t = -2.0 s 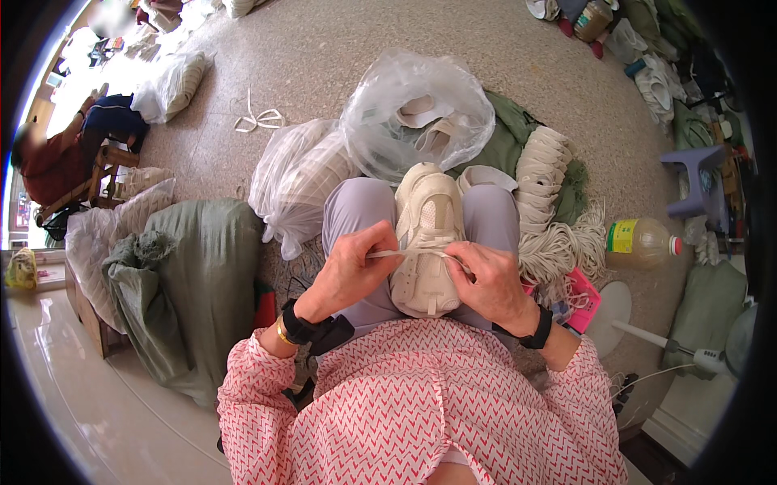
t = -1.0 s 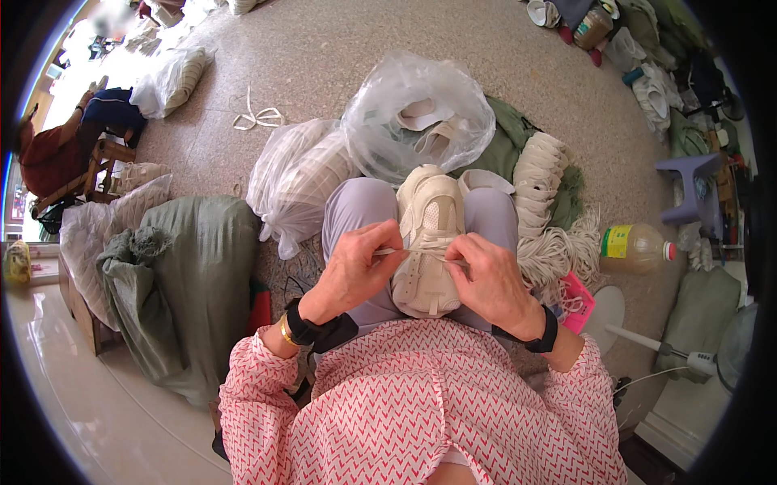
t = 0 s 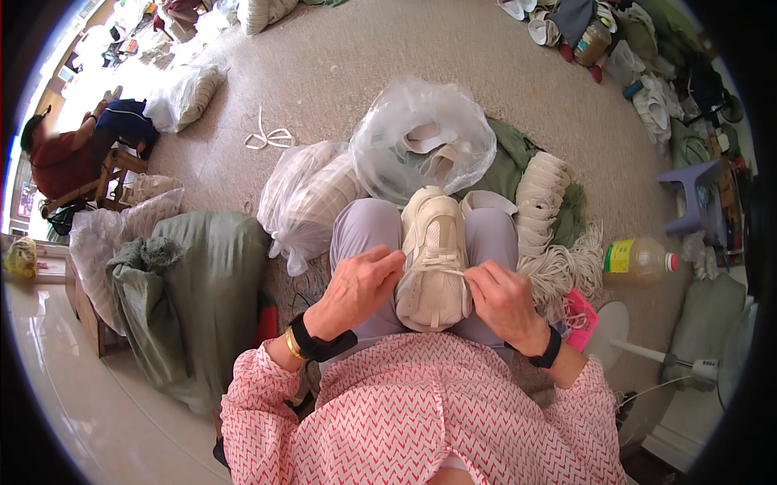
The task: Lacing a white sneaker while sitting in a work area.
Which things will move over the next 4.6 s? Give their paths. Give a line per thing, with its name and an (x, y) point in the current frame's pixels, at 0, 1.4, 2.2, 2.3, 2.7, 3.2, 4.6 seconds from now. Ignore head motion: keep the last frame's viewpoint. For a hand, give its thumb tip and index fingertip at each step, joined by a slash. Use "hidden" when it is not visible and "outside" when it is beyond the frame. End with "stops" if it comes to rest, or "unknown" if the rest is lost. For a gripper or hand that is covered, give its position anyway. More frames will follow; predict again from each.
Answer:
left hand: (397, 271)/(391, 268) (332, 279)/(329, 277) (298, 271)/(295, 273) (283, 275)/(279, 276) (212, 259)/(208, 259) (158, 257)/(157, 260) (235, 250)/(235, 249)
right hand: (474, 281)/(472, 278) (538, 289)/(540, 281) (568, 275)/(565, 264) (573, 272)/(571, 262) (595, 270)/(591, 262) (614, 274)/(611, 266) (580, 263)/(575, 266)

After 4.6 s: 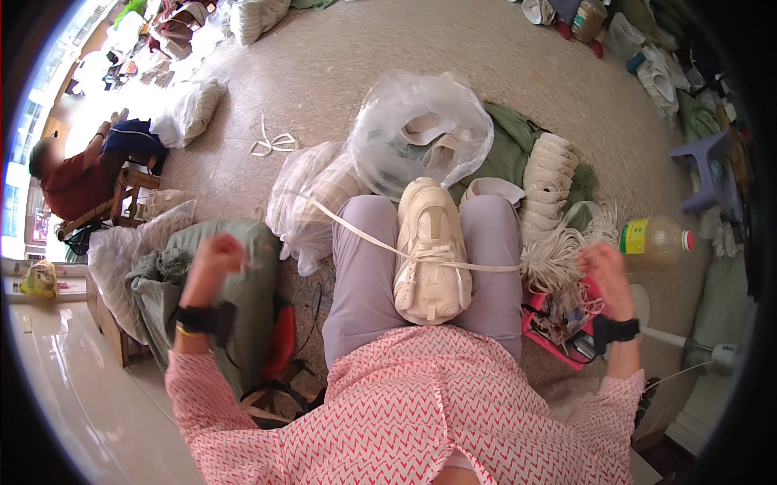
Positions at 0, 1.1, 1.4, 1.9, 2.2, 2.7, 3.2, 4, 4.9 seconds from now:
left hand: (241, 256)/(241, 255) (371, 282)/(367, 279) (380, 278)/(373, 272) (385, 273)/(380, 272) (389, 282)/(380, 274) (398, 264)/(389, 257) (402, 255)/(392, 248) (411, 261)/(396, 262) (409, 261)/(395, 260)
right hand: (590, 247)/(585, 250) (476, 256)/(476, 254) (471, 253)/(474, 250) (468, 254)/(472, 249) (463, 258)/(468, 252) (463, 258)/(471, 253) (464, 258)/(472, 253) (464, 258)/(471, 254) (455, 273)/(468, 257)

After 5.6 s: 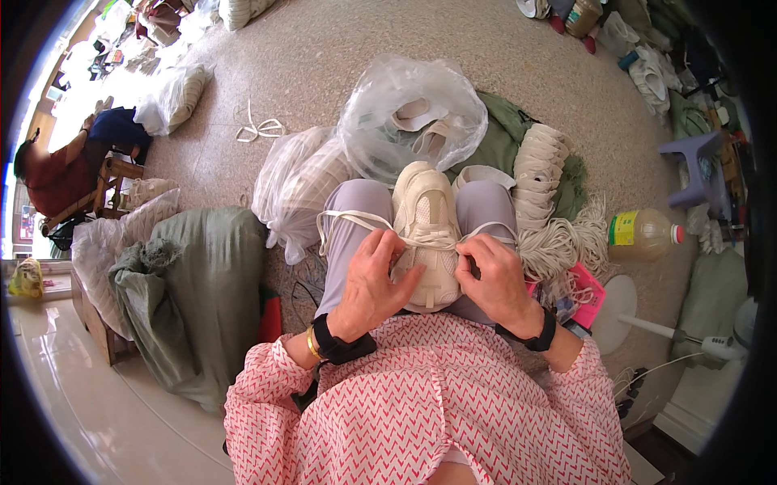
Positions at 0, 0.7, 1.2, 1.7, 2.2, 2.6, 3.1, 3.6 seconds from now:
white shoelace: (427, 241) (423, 239) (412, 244) (430, 248) (440, 240) (430, 248) stops
left hand: (414, 260)/(401, 249) (408, 264)/(405, 248) (407, 262)/(406, 248) (405, 255)/(402, 245) (439, 263)/(438, 258) (371, 250)/(369, 257) (212, 259)/(215, 273) (387, 262)/(385, 252)
right hand: (464, 259)/(463, 250) (445, 272)/(448, 269) (417, 258)/(420, 250) (467, 277)/(471, 278) (453, 251)/(457, 254) (509, 262)/(511, 271) (607, 261)/(604, 261) (491, 264)/(491, 254)

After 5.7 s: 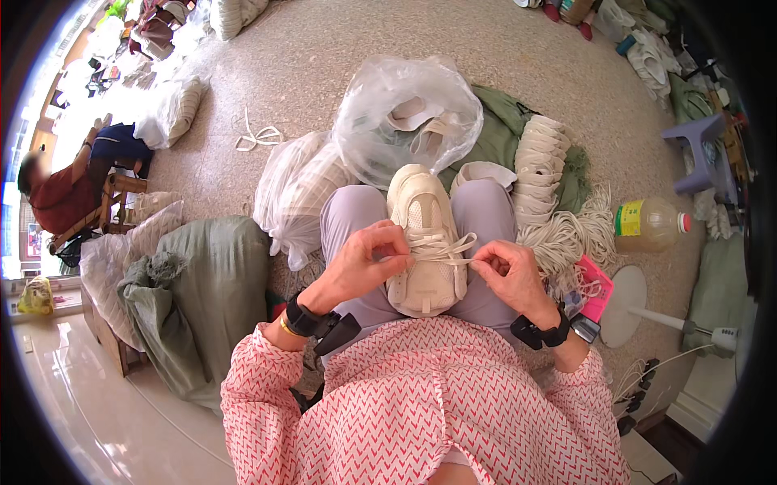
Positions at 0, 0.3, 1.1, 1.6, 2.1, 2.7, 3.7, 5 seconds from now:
left hand: (408, 260)/(402, 259) (412, 252)/(403, 254) (410, 242)/(396, 236) (414, 248)/(409, 235) (415, 244)/(401, 236) (411, 252)/(398, 240) (407, 270)/(401, 265) (347, 308)/(336, 305)
right hand: (474, 263)/(479, 263) (474, 259)/(479, 260) (535, 278)/(540, 280) (507, 267)/(511, 266) (523, 274)/(527, 273) (552, 283)/(557, 285) (456, 245)/(455, 239) (457, 244)/(460, 242)

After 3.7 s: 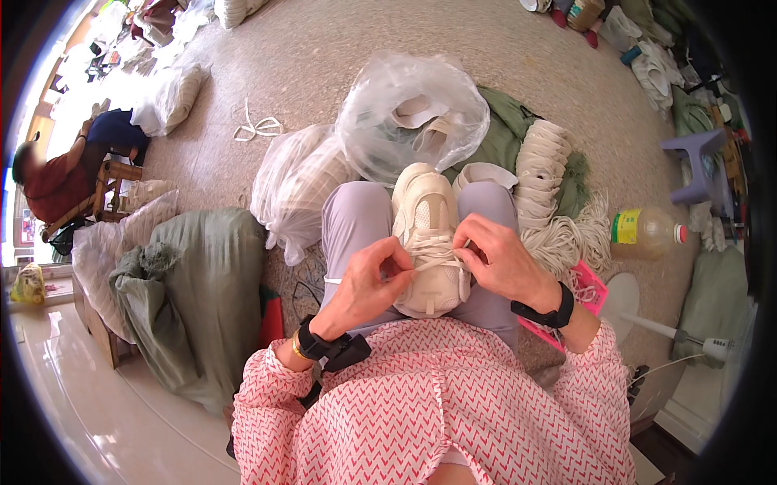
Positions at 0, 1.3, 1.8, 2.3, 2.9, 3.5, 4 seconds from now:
left hand: (409, 274)/(404, 269) (349, 312)/(338, 308) (329, 315)/(319, 311) (371, 287)/(360, 284) (370, 256)/(360, 255) (360, 279)/(354, 276) (349, 271)/(344, 269)
right hand: (460, 250)/(460, 244) (461, 249)/(464, 247) (463, 267)/(466, 260) (461, 267)/(468, 262) (446, 275)/(448, 266) (465, 281)/(453, 271) (479, 271)/(470, 261)

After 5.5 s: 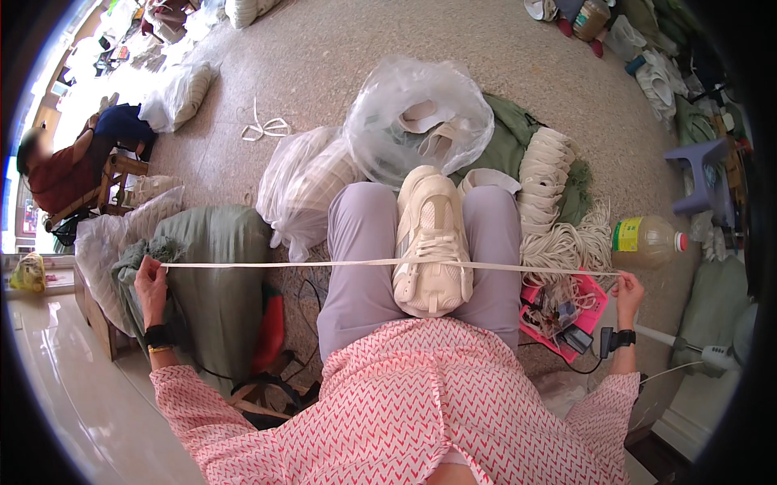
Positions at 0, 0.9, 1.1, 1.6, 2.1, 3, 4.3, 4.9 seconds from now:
left hand: (160, 264)/(158, 268) (173, 236)/(171, 236) (143, 204)/(142, 205) (357, 303)/(353, 303) (388, 274)/(384, 274) (398, 262)/(393, 262) (407, 257)/(394, 252) (413, 271)/(403, 258)
right hand: (619, 276)/(618, 271) (598, 272)/(596, 275) (612, 241)/(608, 244) (489, 287)/(488, 279) (473, 253)/(470, 237) (468, 256)/(474, 253) (466, 276)/(463, 262) (438, 283)/(442, 276)

